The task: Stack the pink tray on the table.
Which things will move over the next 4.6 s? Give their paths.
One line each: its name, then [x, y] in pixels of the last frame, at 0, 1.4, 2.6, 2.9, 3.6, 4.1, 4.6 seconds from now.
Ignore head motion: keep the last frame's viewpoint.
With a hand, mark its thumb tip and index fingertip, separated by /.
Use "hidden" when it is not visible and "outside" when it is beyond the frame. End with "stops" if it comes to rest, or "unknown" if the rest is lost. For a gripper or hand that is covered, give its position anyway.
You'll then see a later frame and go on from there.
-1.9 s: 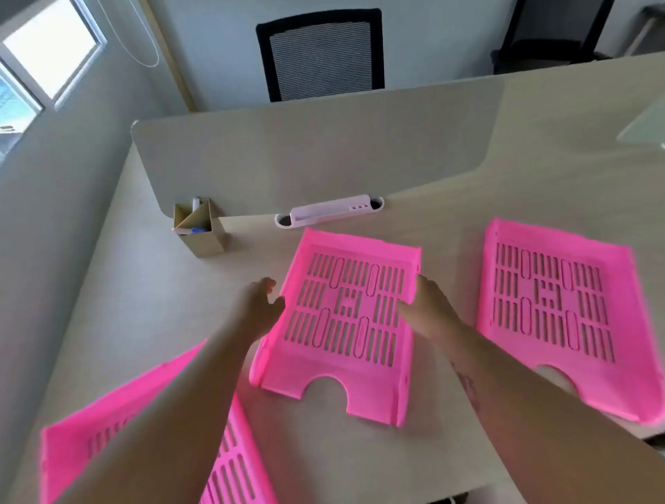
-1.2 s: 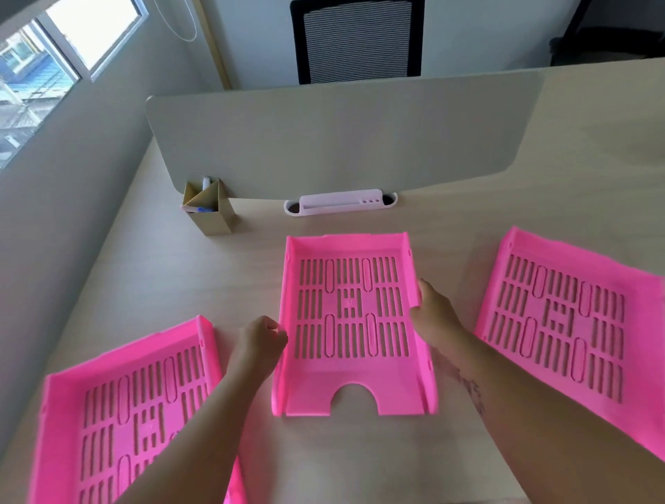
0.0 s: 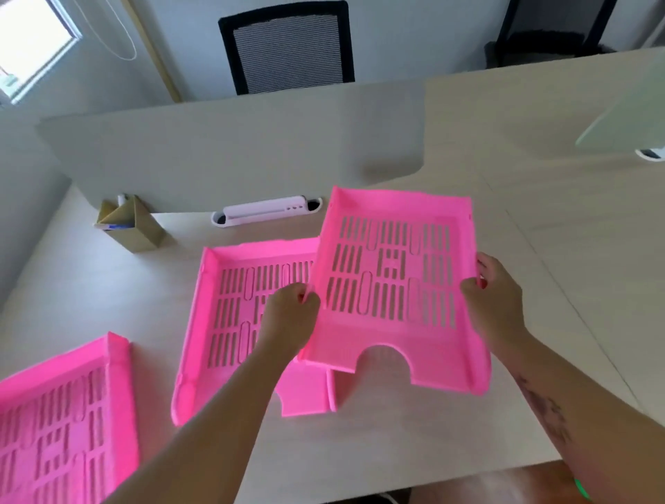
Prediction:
pink plastic letter tray: [393, 279] [258, 301] stops
pink plastic letter tray: [47, 452] [47, 452] [36, 470] [14, 398] [248, 283] [255, 282] [248, 284]
left hand: [308, 294]/[311, 313] [176, 332]/[202, 341] outside outside [148, 309]/[158, 319] [167, 300]/[187, 313] [181, 367]/[190, 352]
right hand: [473, 282]/[473, 252] [318, 276]/[325, 268] [108, 429]/[112, 404] [77, 368]/[82, 331] [311, 272]/[300, 253] [313, 260]/[311, 235] [323, 324]/[315, 308]

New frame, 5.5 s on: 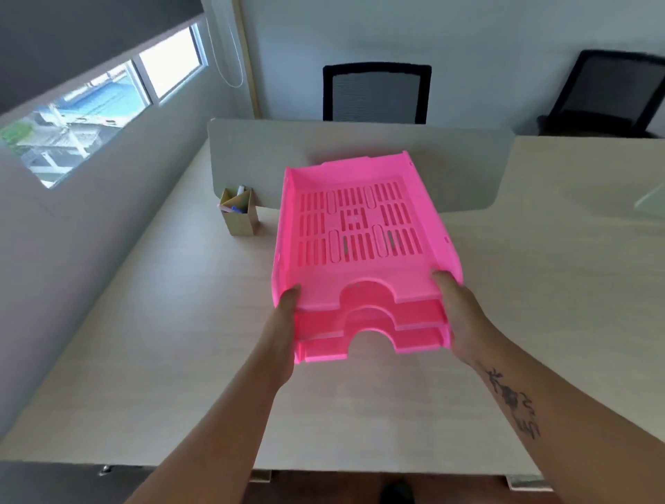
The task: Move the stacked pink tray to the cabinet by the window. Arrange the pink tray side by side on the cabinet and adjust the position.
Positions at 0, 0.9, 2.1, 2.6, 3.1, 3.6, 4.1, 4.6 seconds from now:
pink plastic letter tray: [364, 275] outside hidden hidden hidden hidden hidden hidden
pink plastic letter tray: [359, 256] outside hidden hidden hidden hidden hidden hidden
pink plastic letter tray: [356, 234] outside hidden hidden hidden hidden hidden hidden
left hand: [298, 288]/[315, 288] outside unknown
right hand: [431, 272]/[418, 276] [131, 418]/[127, 433] unknown

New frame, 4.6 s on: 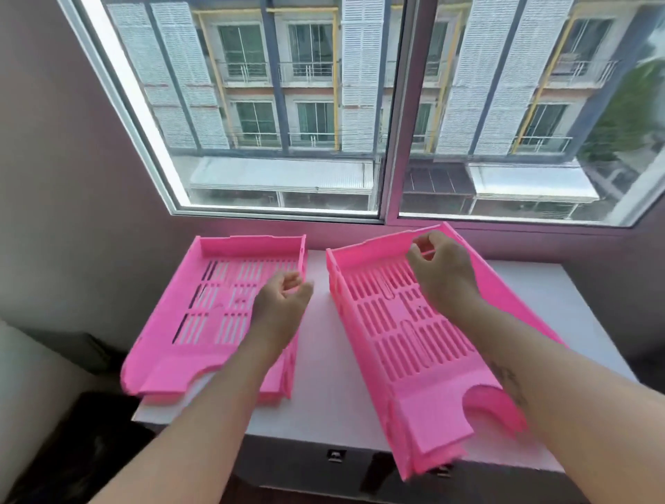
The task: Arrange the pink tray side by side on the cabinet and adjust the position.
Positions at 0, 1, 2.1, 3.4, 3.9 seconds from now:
pink plastic letter tray: [416, 338] [396, 318] [429, 315] [425, 290] [416, 300]
pink plastic letter tray: [421, 320] [396, 297] [588, 327] [537, 308] [540, 308]
left hand: [311, 283]/[302, 276] [333, 285]/[332, 288] [513, 320]/[519, 325] [457, 318]/[449, 293] [453, 318]/[446, 294]
right hand: [416, 246]/[411, 249] [480, 305]/[464, 301] outside [509, 317]/[511, 291] [509, 309]/[511, 287]

